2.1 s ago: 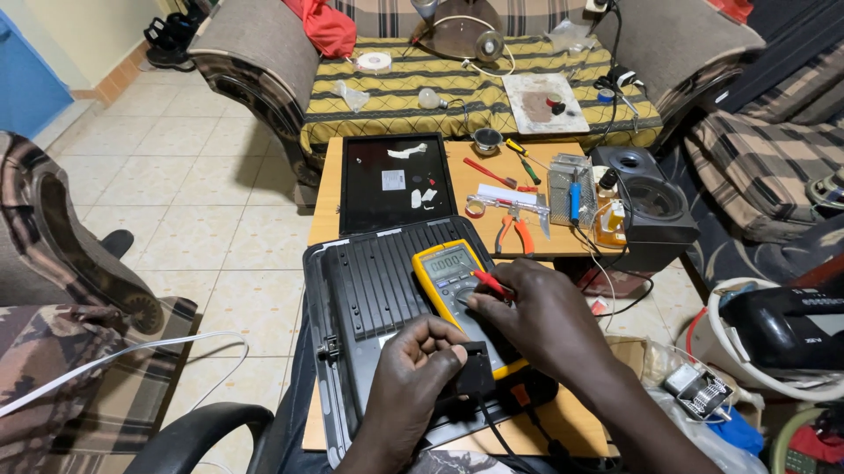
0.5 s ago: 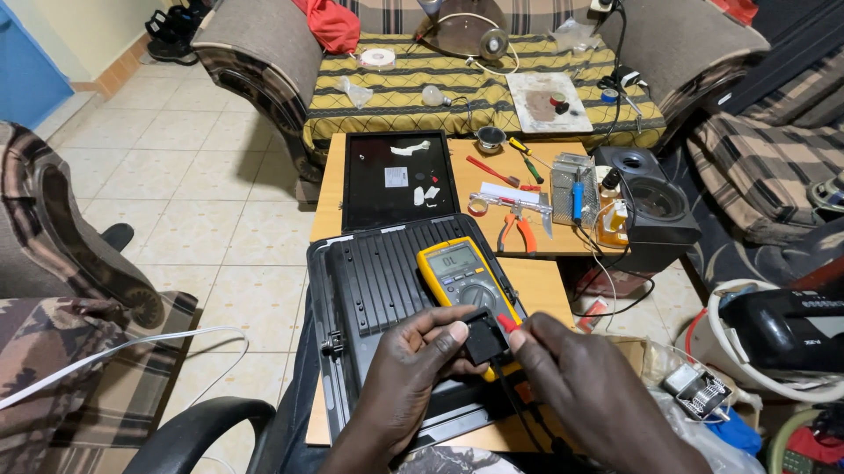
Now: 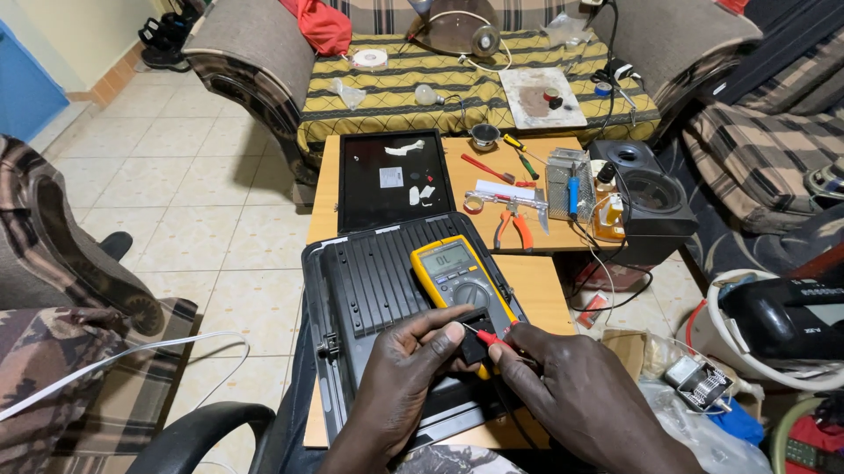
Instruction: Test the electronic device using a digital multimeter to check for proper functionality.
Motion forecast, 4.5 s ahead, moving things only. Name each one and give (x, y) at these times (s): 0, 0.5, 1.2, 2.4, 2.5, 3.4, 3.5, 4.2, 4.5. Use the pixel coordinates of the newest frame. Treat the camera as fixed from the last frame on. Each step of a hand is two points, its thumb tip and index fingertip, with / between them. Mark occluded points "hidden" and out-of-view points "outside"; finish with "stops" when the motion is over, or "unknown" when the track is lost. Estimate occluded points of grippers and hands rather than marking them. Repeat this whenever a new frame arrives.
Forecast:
right hand: (493, 351)/(509, 366) (493, 352)/(496, 353) (508, 331)/(506, 320) (502, 328)/(499, 334) (514, 321)/(507, 322) (495, 349)/(485, 327) (505, 357)/(486, 335) (499, 339)/(507, 321) (498, 337)/(494, 324)

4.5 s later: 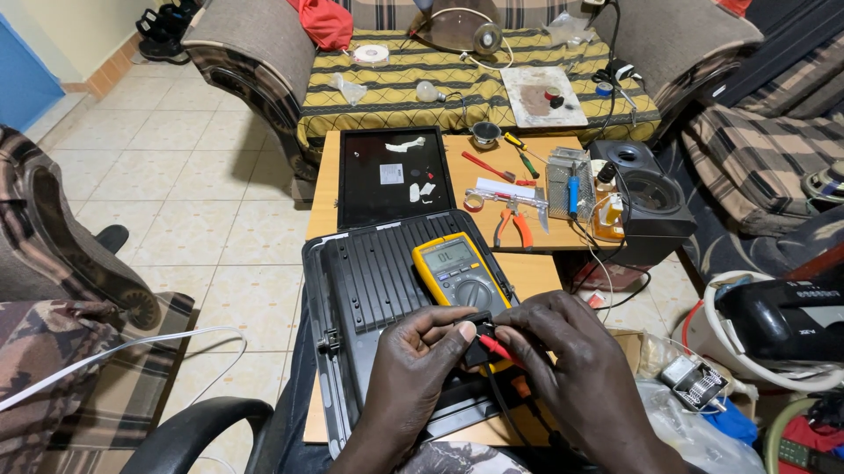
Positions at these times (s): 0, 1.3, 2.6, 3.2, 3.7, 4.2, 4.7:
black power adapter: (479, 340) (478, 335) (533, 274) (554, 281) (554, 271) (491, 320) (456, 340)
red and black test probes: (496, 346) (534, 326) (577, 290) (600, 282) (600, 283) (538, 337) (587, 295)
left hand: (473, 327)/(480, 313) (456, 314)/(473, 300) (455, 313)/(471, 309) (452, 314)/(468, 311) (449, 311)/(467, 312) (479, 327)/(485, 335) (451, 332)/(466, 327)
right hand: (502, 335)/(498, 322) (513, 343)/(530, 350) (562, 300)/(563, 312) (579, 293)/(588, 310) (576, 292)/(573, 297) (514, 348)/(511, 359) (567, 297)/(542, 305)

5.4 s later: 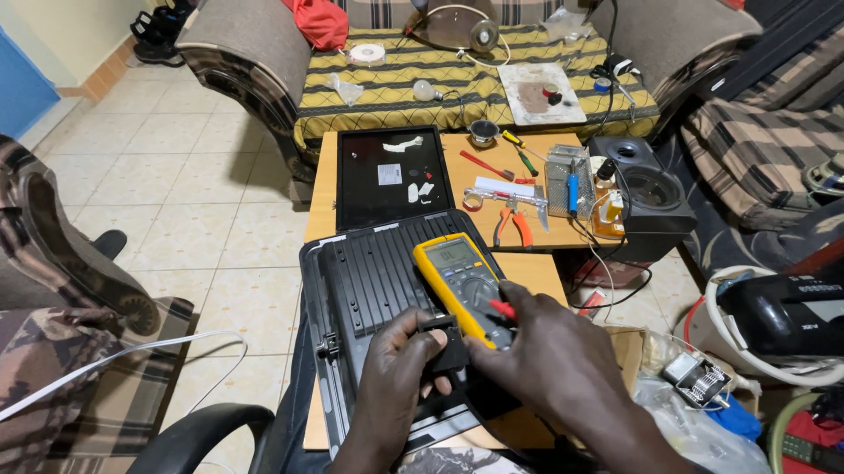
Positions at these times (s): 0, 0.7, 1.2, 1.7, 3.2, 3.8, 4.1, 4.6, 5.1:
yellow digital multimeter: (466, 290) (564, 211) (522, 209) (514, 204) (513, 189) stops
black power adapter: (447, 348) (462, 375) (450, 393) (454, 399) (525, 318) (502, 202) (486, 210) (492, 215) (498, 219)
red and black test probes: (504, 309) (605, 227) (539, 215) (528, 217) (581, 272) (606, 281) (576, 413) (561, 403) (543, 368)
black cable with orange connector: (525, 391) (525, 391) (525, 391) (525, 391) (525, 391) (525, 391) (525, 391) (527, 371) (524, 365)
left hand: (441, 332)/(448, 342) (456, 360)/(461, 373) (456, 383)/(452, 394) (464, 391)/(456, 401) (514, 301)/(522, 317) (495, 201)/(500, 202) (484, 208)/(485, 206) (489, 207)/(490, 201) (500, 213)/(499, 206)
right hand: (468, 340)/(506, 288) (557, 233)/(604, 224) (510, 228)/(548, 219) (504, 231)/(544, 209) (565, 277)/(544, 289) (583, 288)/(585, 286) (562, 463)/(565, 424) (544, 435)/(557, 419) (515, 376)/(527, 375)

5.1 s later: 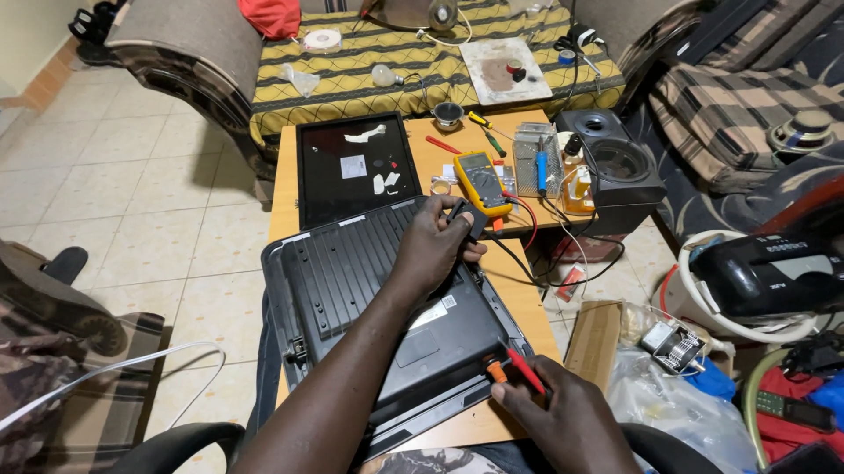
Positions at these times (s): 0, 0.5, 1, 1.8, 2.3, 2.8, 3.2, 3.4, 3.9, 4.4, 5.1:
red and black test probes: (525, 371) (497, 372) (498, 378) (536, 391) (539, 392) (538, 402) (534, 401) (530, 395) (544, 384) (540, 379) (540, 378)
black cable with orange connector: (501, 379) hidden hidden (517, 397) (515, 413) (513, 426) (509, 404) (503, 395) (504, 385) stops
right hand: (497, 384)/(510, 379) (491, 382)/(509, 370) (493, 391)/(509, 376) (509, 402)/(506, 391) (503, 421)/(510, 408) (500, 437)/(509, 420) (502, 414)/(508, 416) (508, 403)/(506, 401) (505, 382)/(505, 400) (506, 379)/(509, 396) (505, 380)/(510, 393)

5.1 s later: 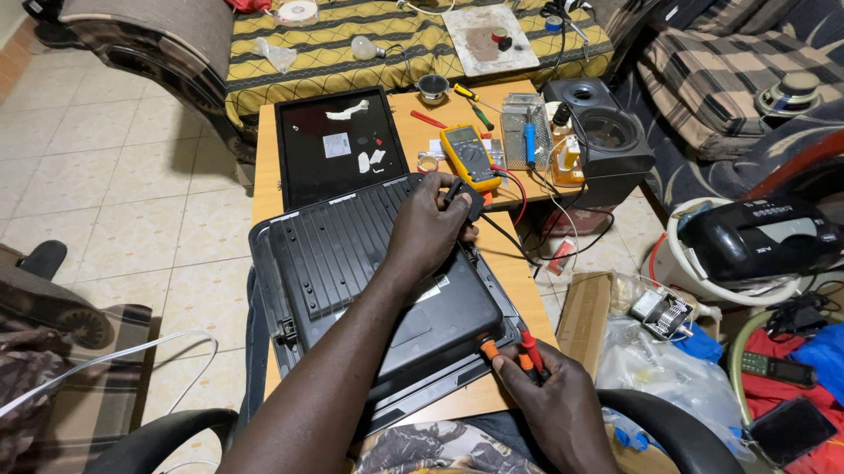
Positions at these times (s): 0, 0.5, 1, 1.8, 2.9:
black power adapter: (470, 201) (466, 201) (466, 199) (479, 200) (489, 212)
red and black test probes: (531, 352) (539, 344) (523, 371) (529, 363) (512, 351)
black cable with orange connector: (496, 357) (524, 353) (492, 366) (498, 359) (491, 345)
left hand: (465, 193)/(463, 187) (464, 192)/(461, 185) (463, 192)/(463, 186) (478, 196)/(477, 184) (490, 206)/(489, 194)
right hand: (497, 355)/(503, 368) (506, 372)/(511, 358) (493, 370)/(498, 397) (499, 369)/(540, 399) (489, 356)/(506, 374)

